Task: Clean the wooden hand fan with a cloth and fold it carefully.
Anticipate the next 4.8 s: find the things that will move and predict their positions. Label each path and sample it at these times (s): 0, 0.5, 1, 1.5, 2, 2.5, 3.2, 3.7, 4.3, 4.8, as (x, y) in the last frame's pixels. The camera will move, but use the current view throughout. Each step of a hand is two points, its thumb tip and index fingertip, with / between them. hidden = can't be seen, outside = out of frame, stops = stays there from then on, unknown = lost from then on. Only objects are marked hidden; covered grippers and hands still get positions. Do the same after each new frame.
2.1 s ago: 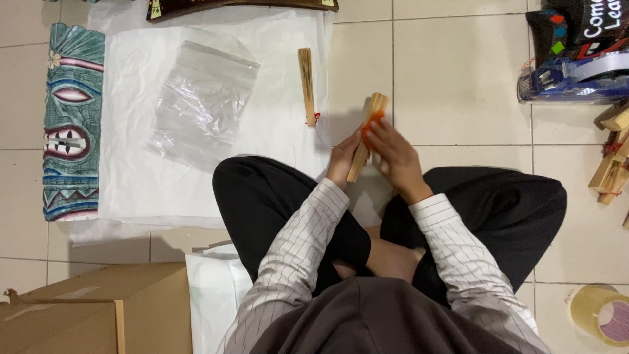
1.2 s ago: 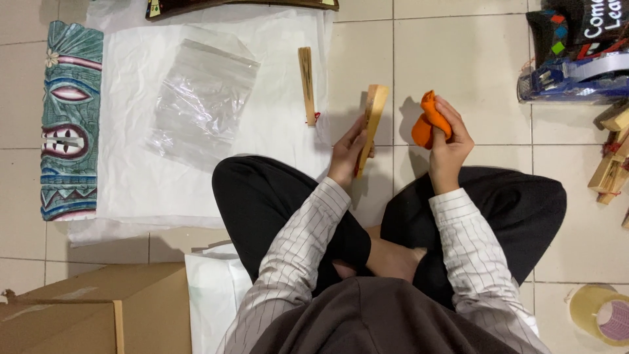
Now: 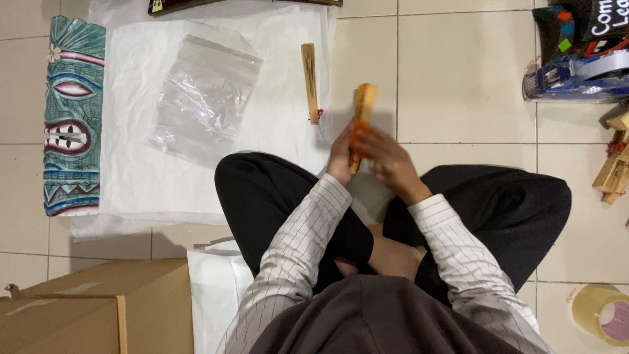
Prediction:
wooden folding fan with butterfly design: (361, 126) (345, 123) (377, 138) (334, 116) (358, 122) (394, 144) (388, 147) (385, 144) (363, 131) (361, 132)
orange cloth: (359, 136) (360, 174) (394, 109) (347, 159) (401, 127) (412, 150) (412, 150) (412, 150) (401, 135) (369, 144)
left hand: (351, 126)/(356, 118) (339, 121)/(334, 110) (372, 137)/(373, 120) (324, 117)/(325, 103) (355, 123)/(353, 109) (394, 147)/(394, 133) (393, 149)/(388, 135) (388, 143)/(384, 133) (360, 127)/(359, 122) (358, 125)/(362, 120)
right hand: (371, 152)/(350, 143) (367, 175)/(356, 181) (397, 133)/(386, 118) (356, 175)/(347, 172) (384, 147)/(389, 128) (417, 118)/(427, 106) (410, 117)/(417, 108) (409, 117)/(418, 109) (405, 136)/(401, 117) (371, 151)/(358, 141)

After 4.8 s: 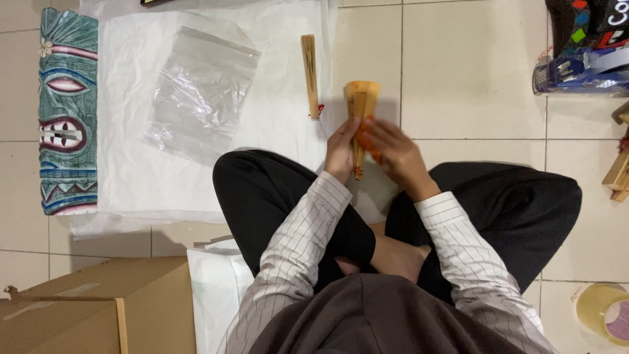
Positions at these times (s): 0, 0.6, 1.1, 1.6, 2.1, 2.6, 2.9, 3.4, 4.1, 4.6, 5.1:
wooden folding fan with butterfly design: (361, 124) (387, 132) (381, 129) (376, 126) (377, 127) (374, 130) (379, 134) (349, 119) (355, 118) (386, 136) (385, 136)
orange cloth: (368, 137) (424, 126) (414, 130) (405, 137) (416, 121) (393, 130) (402, 121) (357, 160) (402, 137) (409, 146) (409, 146)
left hand: (357, 117)/(361, 112) (386, 131)/(383, 122) (381, 127)/(378, 118) (378, 121)/(372, 114) (381, 121)/(372, 115) (379, 120)/(374, 117) (382, 125)/(377, 119) (343, 114)/(344, 114) (346, 113)/(352, 109) (385, 131)/(381, 125) (385, 131)/(382, 124)
right hand: (370, 144)/(357, 134) (422, 110)/(416, 107) (413, 115)/(407, 108) (400, 128)/(397, 120) (422, 117)/(418, 102) (401, 136)/(395, 112) (400, 128)/(394, 111) (366, 162)/(350, 161) (404, 135)/(396, 119) (403, 114)/(401, 109) (403, 115)/(408, 112)

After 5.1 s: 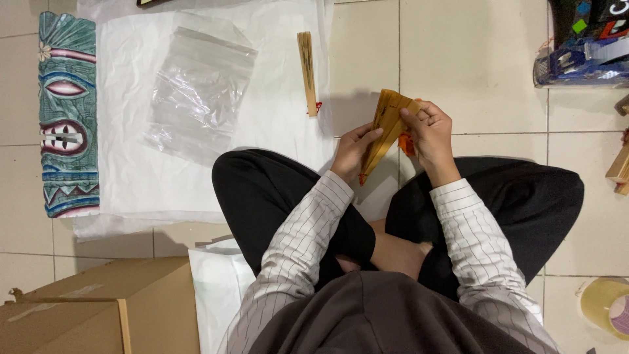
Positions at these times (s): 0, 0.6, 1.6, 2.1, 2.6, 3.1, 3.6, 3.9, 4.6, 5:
right hand: (403, 111)/(408, 107) (402, 106)/(407, 107) (404, 106)/(412, 100) (402, 106)/(413, 95) (425, 96)/(411, 100) (410, 110)/(420, 95) (406, 106)/(415, 94) (411, 104)/(416, 97) (404, 109)/(416, 101) (404, 109)/(414, 99)

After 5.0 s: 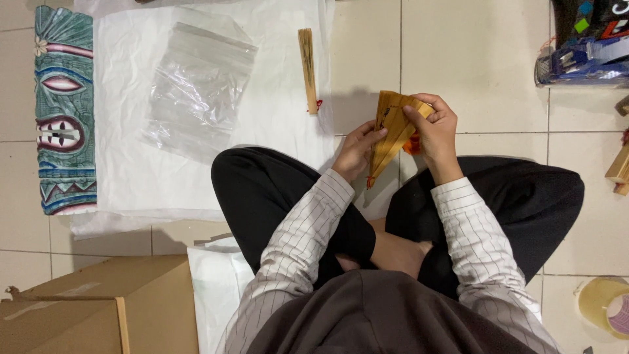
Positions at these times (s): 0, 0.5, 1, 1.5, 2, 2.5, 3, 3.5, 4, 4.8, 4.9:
wooden folding fan with butterfly design: (391, 132) (391, 132) (373, 119) (382, 125) (380, 126) (372, 123) (369, 120) (359, 115) (383, 130) (353, 111) (352, 108)
orange cloth: (412, 144) (412, 144) (409, 114) (410, 98) (413, 97) (382, 123) (371, 123) (385, 135) (386, 124) (362, 159) (385, 141)
left hand: (387, 128)/(386, 118) (386, 128)/(386, 118) (368, 112)/(360, 106) (380, 123)/(376, 111) (377, 123)/(374, 114) (368, 117)/(365, 109) (360, 114)/(362, 106) (351, 110)/(349, 104) (378, 126)/(380, 116) (343, 106)/(340, 103) (339, 107)/(340, 101)
right hand: (404, 109)/(414, 99) (407, 111)/(414, 99) (402, 134)/(406, 105) (410, 105)/(402, 94) (422, 104)/(414, 89) (393, 128)/(380, 122) (381, 129)/(373, 123) (391, 137)/(381, 129) (393, 126)/(388, 120) (366, 154)/(365, 162) (395, 134)/(383, 133)

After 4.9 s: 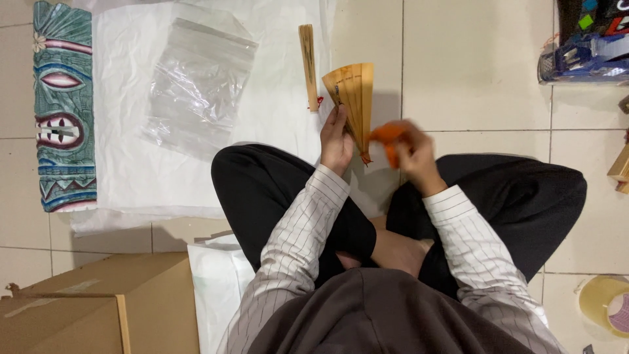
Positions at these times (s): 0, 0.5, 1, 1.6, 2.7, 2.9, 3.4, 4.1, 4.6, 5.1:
wooden folding fan with butterfly design: (355, 105) (395, 126) (391, 124) (383, 119) (383, 117) (396, 129) stops
orange cloth: (389, 139) (427, 123) (424, 136) (410, 137) (403, 156) stops
left hand: (342, 104)/(342, 98) (384, 122)/(387, 114) (380, 118)/(385, 112) (371, 111)/(374, 105) (374, 110)/(372, 102) (390, 122)/(390, 113) (389, 121)/(390, 113) (383, 119)/(385, 112) (392, 126)/(390, 116) (390, 124)/(389, 113)
right hand: (399, 132)/(387, 131) (426, 112)/(421, 90) (421, 118)/(412, 102) (404, 117)/(396, 105) (396, 115)/(397, 97) (395, 117)/(403, 102) (398, 113)/(405, 103) (402, 111)/(408, 98) (418, 104)/(430, 93) (405, 110)/(437, 89)

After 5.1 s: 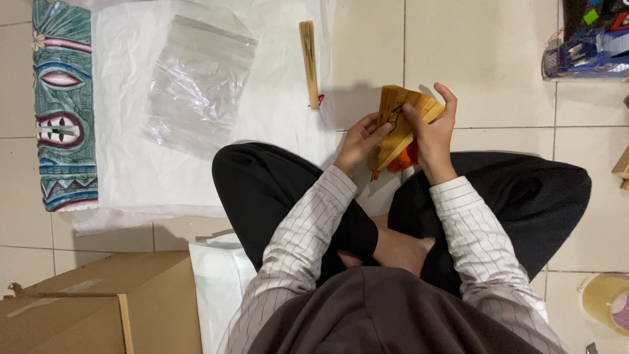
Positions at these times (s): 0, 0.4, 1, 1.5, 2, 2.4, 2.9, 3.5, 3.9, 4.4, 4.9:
wooden folding fan with butterfly design: (398, 126) (394, 122) (396, 124) (394, 122) (393, 121) (376, 109) (346, 99) (383, 119) (383, 118) (372, 111) (364, 108)
orange cloth: (405, 157) (405, 157) (405, 157) (405, 157) (405, 157) (405, 157) (407, 122) (429, 93) (401, 109) (376, 133) (362, 137)
left hand: (390, 122)/(388, 111) (384, 118)/(384, 108) (384, 119)/(386, 111) (384, 117)/(384, 109) (381, 115)/(382, 107) (362, 104)/(358, 97) (331, 101)/(327, 94) (375, 119)/(367, 106) (371, 113)/(367, 104) (354, 108)/(353, 102) (348, 106)/(347, 100)
right hand: (404, 108)/(437, 87) (392, 114)/(429, 83) (390, 113)/(415, 89) (388, 114)/(401, 101) (390, 112)/(401, 99) (443, 94)/(421, 87) (394, 138)/(401, 97) (430, 115)/(428, 83) (413, 127)/(397, 112) (400, 144)/(379, 138) (380, 142)/(368, 153)

